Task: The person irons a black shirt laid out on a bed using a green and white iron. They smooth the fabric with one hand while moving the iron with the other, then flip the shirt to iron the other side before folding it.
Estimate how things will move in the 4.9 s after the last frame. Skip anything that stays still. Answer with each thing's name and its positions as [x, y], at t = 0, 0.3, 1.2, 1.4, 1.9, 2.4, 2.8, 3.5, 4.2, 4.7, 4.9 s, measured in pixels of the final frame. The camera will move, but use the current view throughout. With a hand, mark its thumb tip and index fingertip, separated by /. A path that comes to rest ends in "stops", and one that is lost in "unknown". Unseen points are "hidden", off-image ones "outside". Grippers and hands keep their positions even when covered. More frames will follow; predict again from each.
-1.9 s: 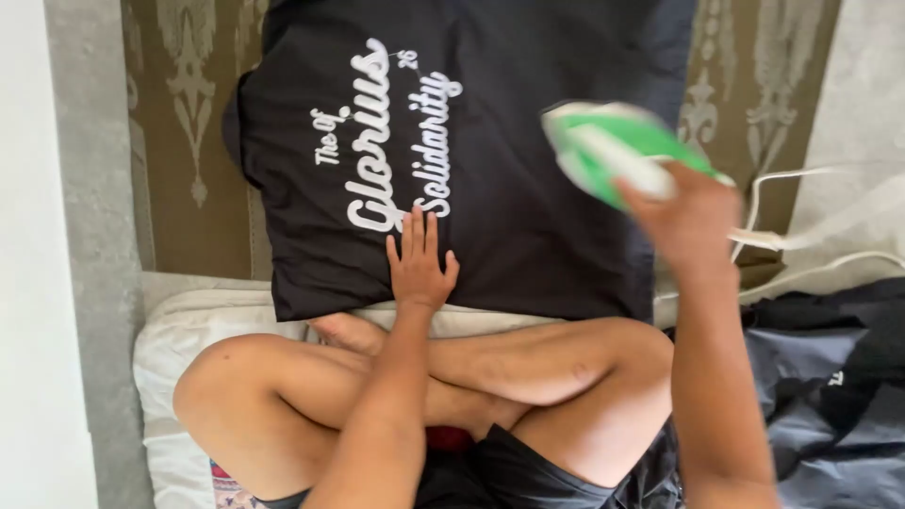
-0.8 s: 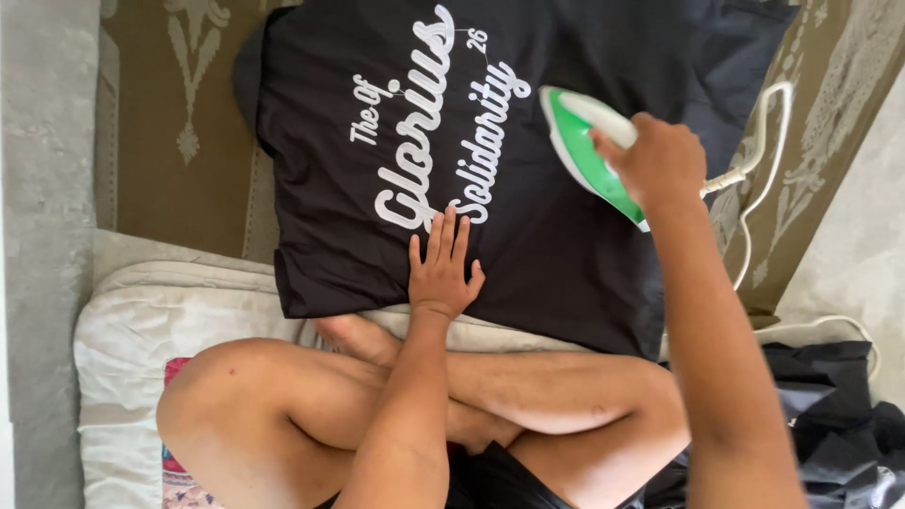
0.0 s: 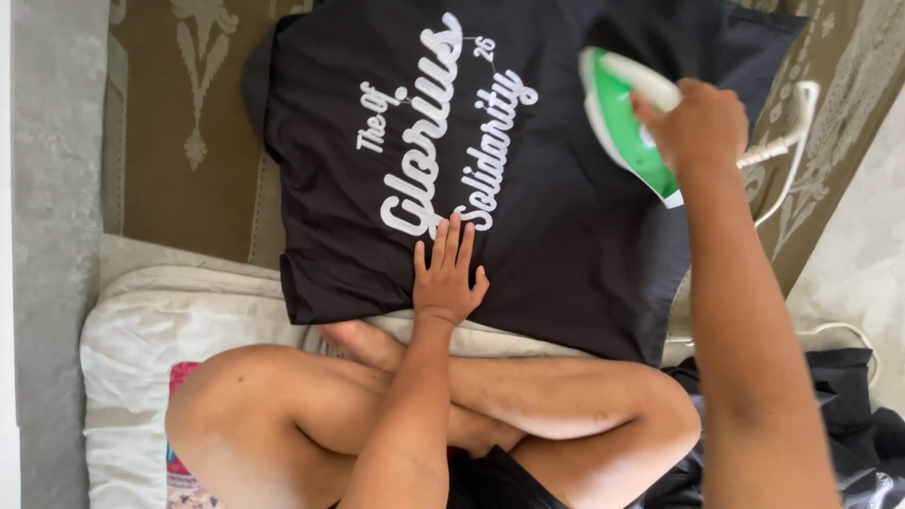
green and white iron: [639, 122] [647, 101] [712, 64] [709, 79] [732, 80] [677, 160] [660, 150] [593, 145] [565, 128] [527, 158] [536, 168]
left hand: [479, 268]/[469, 224] [479, 267]/[469, 223] [476, 268]/[467, 222] [477, 267]/[467, 222] [478, 267]/[468, 222] [476, 266]/[467, 222] [478, 267]/[468, 222] [482, 266]/[472, 221] [481, 266]/[474, 222] [479, 275]/[471, 231] [417, 240]/[395, 199]
right hand: [630, 99]/[671, 117] [643, 64]/[680, 79] [702, 26]/[748, 17] [698, 57]/[751, 58] [730, 51]/[776, 77] [668, 162]/[724, 142] [648, 149]/[698, 150] [592, 153]/[650, 152] [552, 129]/[603, 118] [513, 170]/[552, 140] [516, 189]/[559, 158]

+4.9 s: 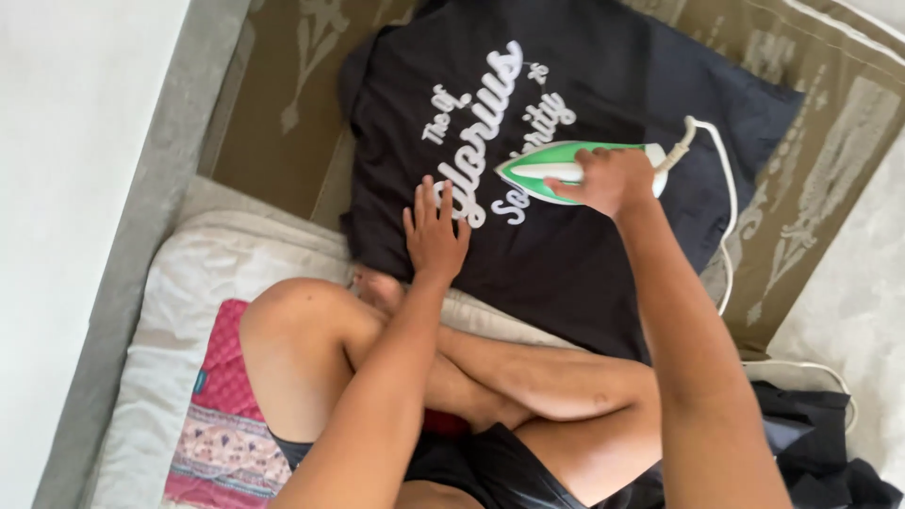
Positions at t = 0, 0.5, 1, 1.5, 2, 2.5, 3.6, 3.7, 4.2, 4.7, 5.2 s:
green and white iron: [568, 173] [565, 165] [536, 141] [592, 172] [589, 184] [581, 209] [506, 171] [538, 181] [744, 177] [443, 150] [484, 164]
right hand: [550, 187]/[589, 168] [547, 192]/[583, 166] [525, 143]/[569, 137] [586, 173]/[632, 175] [580, 198]/[620, 195] [567, 220]/[605, 220] [489, 173]/[535, 169] [521, 191]/[564, 183] [730, 174]/[785, 197] [435, 154]/[472, 139] [467, 159]/[513, 156]

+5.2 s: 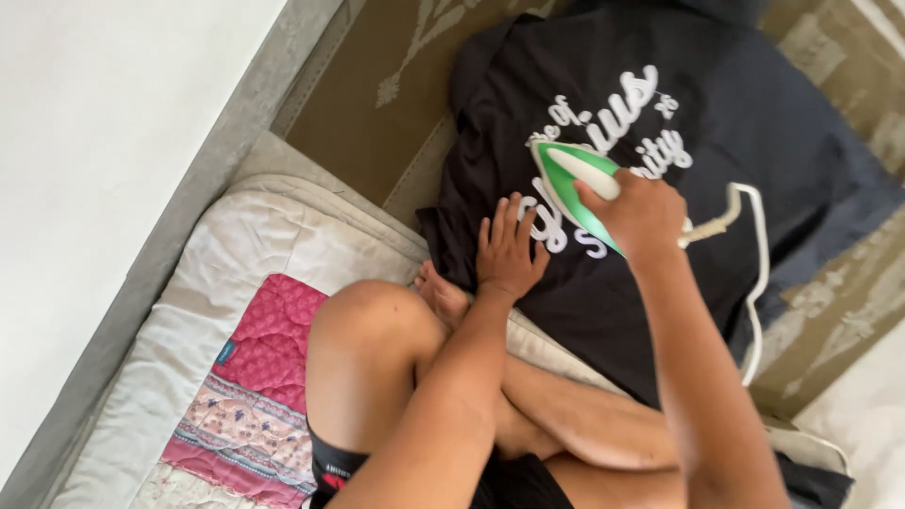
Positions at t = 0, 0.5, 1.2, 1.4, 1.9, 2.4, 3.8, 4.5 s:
green and white iron: [587, 192] [578, 199] [571, 204] [565, 206] [572, 217] [543, 173] [645, 198] [623, 171]
left hand: [538, 245]/[534, 210] [429, 223]/[444, 193] [424, 230]/[446, 192] stops
right hand: [575, 185]/[617, 191] [565, 197]/[606, 194] [555, 197]/[604, 205] [552, 197]/[597, 206] [559, 209]/[605, 216] [525, 161]/[569, 171] [636, 201]/[688, 202] [611, 168]/[658, 172]

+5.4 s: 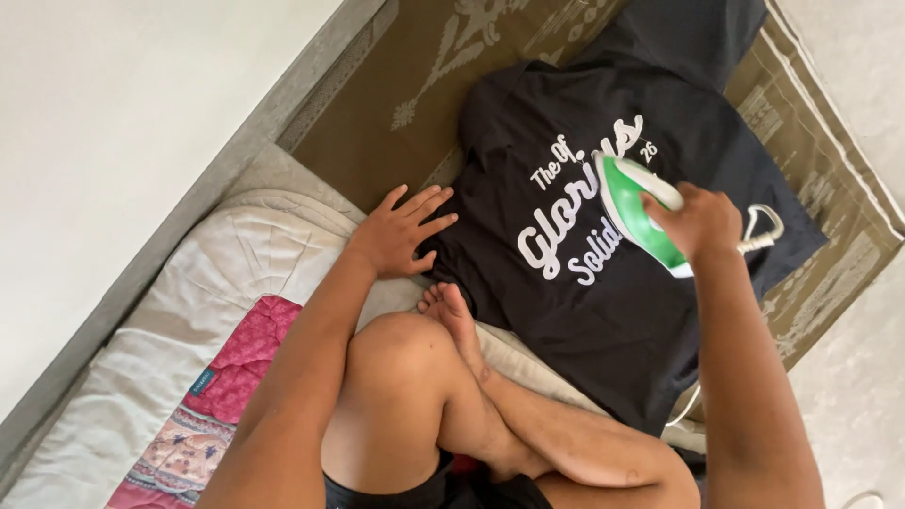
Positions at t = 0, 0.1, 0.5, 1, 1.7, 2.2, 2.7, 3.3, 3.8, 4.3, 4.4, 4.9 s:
green and white iron: [646, 209] [663, 231] [631, 189] [625, 179] [604, 160] [632, 181] [731, 263] [698, 222] [635, 154] [746, 245] [746, 242] [694, 164]
right hand: [637, 199]/[673, 211] [654, 221]/[690, 236] [622, 182]/[658, 193] [620, 166]/[652, 173] [596, 145]/[631, 157] [626, 169]/[646, 175] [732, 252]/[753, 274] [698, 211]/[722, 228] [635, 138]/[660, 167] [752, 229]/[773, 247] [756, 228]/[772, 251] [697, 145]/[711, 168]

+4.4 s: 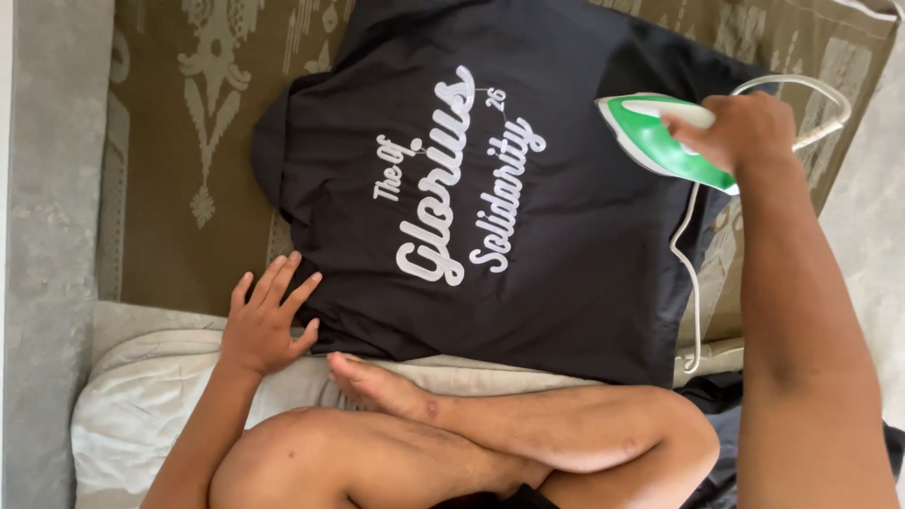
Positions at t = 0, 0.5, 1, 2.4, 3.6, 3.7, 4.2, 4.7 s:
green and white iron: [666, 139] [545, 90] [686, 113] [613, 92] [678, 109] [668, 108] [542, 117] [455, 141]
right hand: [665, 120]/[705, 132] [529, 71]/[573, 81] [683, 92]/[721, 108] [598, 64]/[637, 65] [672, 84]/[719, 103] [658, 82]/[703, 85] [538, 127]/[584, 108] [458, 155]/[495, 126]

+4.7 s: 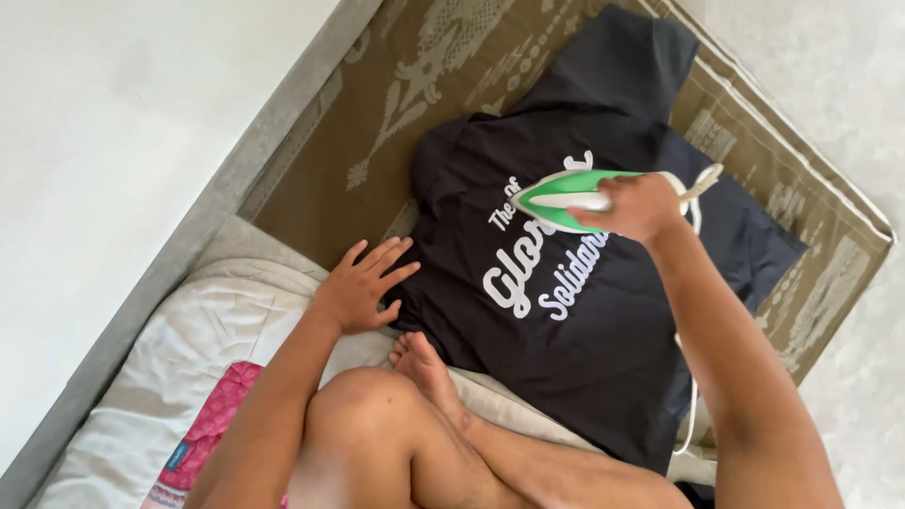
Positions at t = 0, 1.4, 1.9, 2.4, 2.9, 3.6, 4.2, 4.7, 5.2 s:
green and white iron: [578, 202] [478, 177] [471, 204] [461, 214] [488, 162] [490, 205] [512, 221] [523, 211] [622, 201]
right hand: [578, 213]/[614, 202] [452, 161]/[499, 153] [456, 188]/[498, 191] [441, 200]/[487, 205] [466, 150]/[516, 153] [475, 196]/[514, 184] [495, 214]/[537, 220] [507, 191]/[549, 197] [622, 168]/[654, 194]

